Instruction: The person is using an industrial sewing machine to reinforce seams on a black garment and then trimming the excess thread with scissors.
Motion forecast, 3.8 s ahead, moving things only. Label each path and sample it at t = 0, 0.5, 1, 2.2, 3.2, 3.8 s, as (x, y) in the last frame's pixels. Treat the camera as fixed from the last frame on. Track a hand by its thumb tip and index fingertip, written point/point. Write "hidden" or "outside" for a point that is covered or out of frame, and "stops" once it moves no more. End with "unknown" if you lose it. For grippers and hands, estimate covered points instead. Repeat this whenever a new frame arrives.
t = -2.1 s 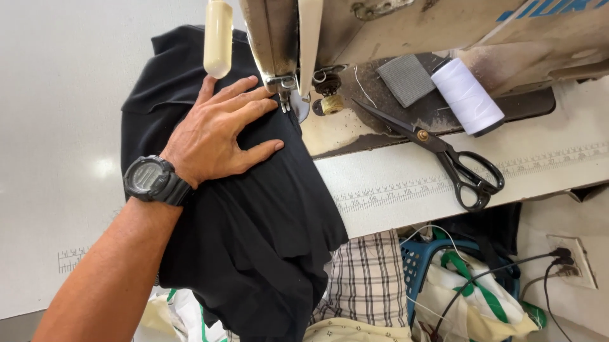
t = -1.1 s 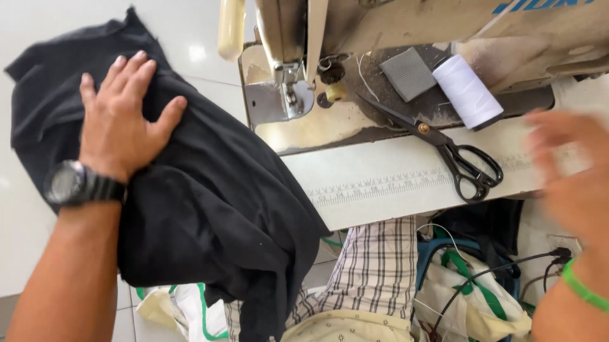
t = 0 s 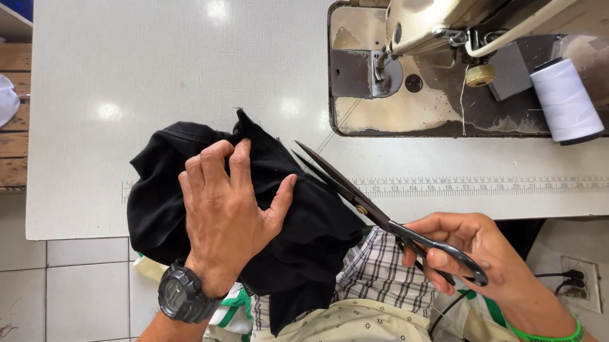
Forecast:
black garment: (271, 233) (267, 230) (265, 217) (261, 219) (264, 213) (269, 219)
black tailor scissors: (383, 221) (428, 214) (466, 204) (438, 229) (439, 229) (487, 159)
left hand: (293, 176)/(242, 145) (288, 183)/(252, 135) (269, 136)/(261, 98) (238, 128)/(237, 109) (279, 129)/(277, 82) (261, 111)/(259, 127)
right hand: (430, 254)/(403, 232) (473, 256)/(457, 234) (486, 267)/(488, 216) (469, 284)/(459, 236) (460, 290)/(453, 237) (490, 211)/(496, 189)

